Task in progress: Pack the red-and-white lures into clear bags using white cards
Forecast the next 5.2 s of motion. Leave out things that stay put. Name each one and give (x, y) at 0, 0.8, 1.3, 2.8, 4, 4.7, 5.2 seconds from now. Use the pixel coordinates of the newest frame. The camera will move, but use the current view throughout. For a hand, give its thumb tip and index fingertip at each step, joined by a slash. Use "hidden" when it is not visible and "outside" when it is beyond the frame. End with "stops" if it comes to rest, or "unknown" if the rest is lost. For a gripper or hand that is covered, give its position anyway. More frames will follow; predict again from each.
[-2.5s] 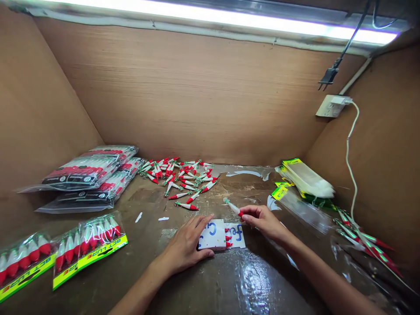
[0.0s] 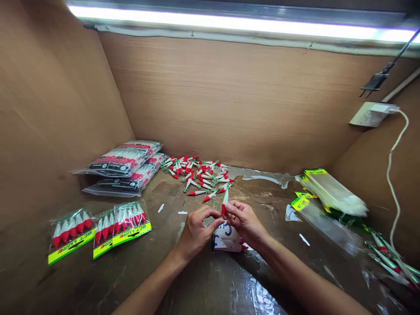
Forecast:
white card sleeve with blue lettering: (229, 239) (229, 239) (229, 239) (239, 236) (244, 246) stops
clear bag with yellow header: (325, 223) (325, 223) (325, 223) (325, 223) (339, 229) (262, 235) (243, 218)
red-and-white lure: (225, 201) (228, 202) (230, 203) (250, 227) hidden hidden hidden
left hand: (223, 220)/(222, 219) (219, 217)/(219, 223) (217, 221)/(219, 220) (232, 256)/(233, 222) (248, 251)/(247, 217) (249, 228)/(242, 234) (226, 220)/(225, 223)
right hand: (227, 205)/(224, 209) (227, 208)/(222, 207) (230, 205)/(229, 207) (251, 228)/(245, 227) (314, 203)/(308, 203) (287, 221)/(282, 226) (261, 221)/(253, 217)

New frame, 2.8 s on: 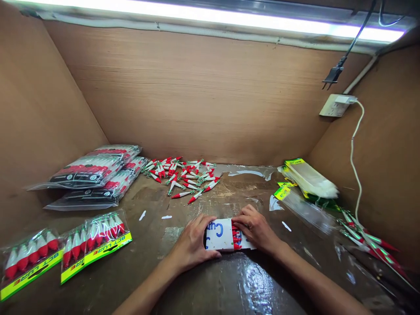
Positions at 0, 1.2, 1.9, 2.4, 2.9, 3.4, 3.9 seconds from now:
white card sleeve with blue lettering: (224, 234) (229, 243) (229, 243) (229, 243) (229, 243) (227, 243) (240, 242)
clear bag with yellow header: (306, 209) (319, 217) (248, 236) (227, 218) (199, 231) (188, 233) (202, 232)
left hand: (219, 255)/(218, 221) (231, 248)/(228, 215) (230, 226)/(225, 233) (208, 221)/(208, 224) (207, 242)/(204, 201) (194, 234)/(199, 207) (206, 247)/(212, 211)
right hand: (235, 224)/(230, 224) (293, 193)/(288, 193) (266, 214)/(263, 219) (242, 217)/(236, 213) (206, 235)/(201, 237) (222, 266)/(203, 232) (229, 236)/(228, 221)

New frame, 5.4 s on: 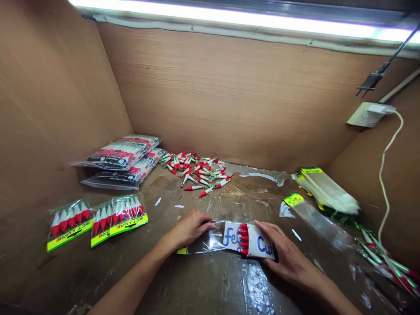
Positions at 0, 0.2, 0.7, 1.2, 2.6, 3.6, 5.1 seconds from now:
white card sleeve with blue lettering: (251, 241) (252, 241) (241, 240) (239, 246) (239, 245) hidden (283, 209)
clear bag with yellow header: (207, 241) (208, 242) (207, 241) (200, 261) (204, 240) hidden (238, 245)
left hand: (215, 225)/(215, 228) (216, 226)/(217, 228) (222, 230)/(228, 217) (224, 237)/(224, 230) (240, 279)/(242, 227) unknown
right hand: (272, 258)/(258, 224) (269, 256)/(255, 224) (259, 258)/(245, 219) (257, 261)/(243, 224) (250, 267)/(240, 246) (268, 234)/(267, 210) (246, 226)/(241, 223)

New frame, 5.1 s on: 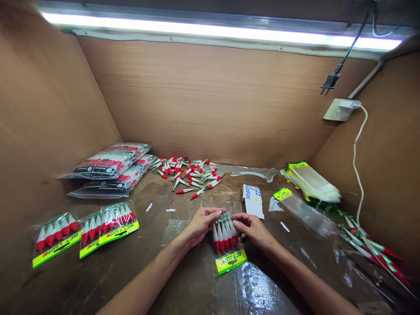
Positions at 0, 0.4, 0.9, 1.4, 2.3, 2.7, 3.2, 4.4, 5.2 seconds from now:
clear bag with yellow header: (226, 242) (229, 248) (229, 255) (226, 264) (232, 248) (234, 260) (234, 263) (243, 290) (241, 286)
left hand: (223, 214)/(227, 211) (228, 215)/(232, 217) (225, 219)/(227, 226) (231, 226)/(234, 231) (230, 216)/(234, 213) (227, 228)/(227, 229) (231, 239)/(231, 229) (237, 279)/(238, 250) (231, 256)/(229, 240)
right hand: (234, 223)/(230, 221) (236, 216)/(238, 223) (223, 217)/(221, 217) (234, 205)/(232, 208) (237, 218)/(236, 218) (237, 226)/(238, 228) (241, 232)/(241, 235) (254, 262)/(239, 254) (258, 251)/(252, 248)

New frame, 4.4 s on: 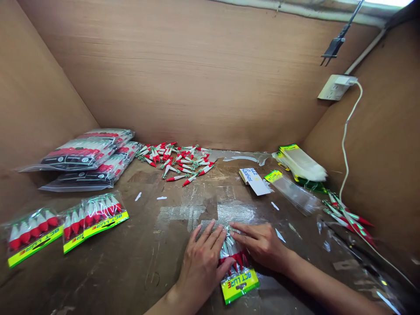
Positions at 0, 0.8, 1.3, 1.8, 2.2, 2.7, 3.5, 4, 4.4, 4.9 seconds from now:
white card sleeve with blue lettering: (255, 181) (255, 181) (255, 181) (251, 180) (201, 213) (191, 218) (194, 220) (205, 210) (204, 206) (189, 197)
clear bag with yellow header: (235, 265) (234, 262) (235, 261) (149, 229) (88, 207) stops
red-and-white lure: (176, 178) (176, 178) (176, 178) (176, 178) (176, 178) (176, 178) (204, 177) (218, 190) (221, 187) (193, 196)
left hand: (230, 257)/(230, 231) (223, 237)/(221, 222) (228, 232)/(225, 228) unknown
right hand: (246, 240)/(231, 235) (249, 230)/(243, 228) (245, 228)/(241, 230) (265, 189)/(258, 183) (215, 191)/(214, 192) (210, 135)/(209, 132) (211, 173)/(210, 171) (229, 187)/(227, 193) (232, 185)/(229, 193) (203, 200)/(198, 203)

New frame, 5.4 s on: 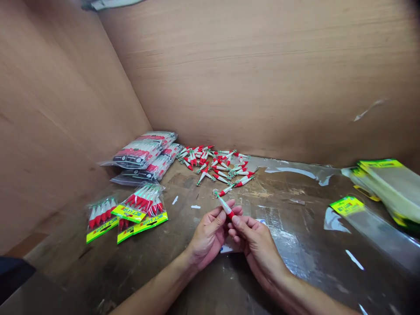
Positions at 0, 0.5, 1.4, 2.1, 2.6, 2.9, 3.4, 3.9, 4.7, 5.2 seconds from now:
white card sleeve with blue lettering: (231, 246) (231, 246) (231, 246) (237, 244) (242, 243) (243, 240) (237, 239) (242, 238) stops
red-and-white lure: (226, 207) (241, 194) (251, 246) hidden hidden hidden hidden hidden hidden hidden
red-and-white lure: (226, 190) (226, 190) (226, 190) (255, 160) (259, 193) (269, 219) (253, 236) hidden hidden hidden
red-and-white lure: (243, 181) (243, 181) (243, 181) (243, 181) (243, 181) (243, 181) (243, 181) (239, 181) (244, 168) (240, 197)
left hand: (226, 211)/(233, 202) (233, 224)/(234, 202) (232, 256)/(232, 212) (233, 237)/(229, 204) (237, 243)/(234, 210) (234, 253)/(237, 217) (233, 254)/(237, 219) (237, 252)/(235, 214) (232, 234)/(231, 206) (229, 223)/(230, 207)
right hand: (235, 218)/(231, 221) (251, 208)/(247, 211) (254, 237)/(252, 239) (260, 164)/(258, 160) (277, 197)/(268, 202) (283, 221)/(278, 219) (251, 237)/(248, 237) (247, 187)/(244, 187) (251, 178)/(244, 170) (255, 202)/(252, 197)

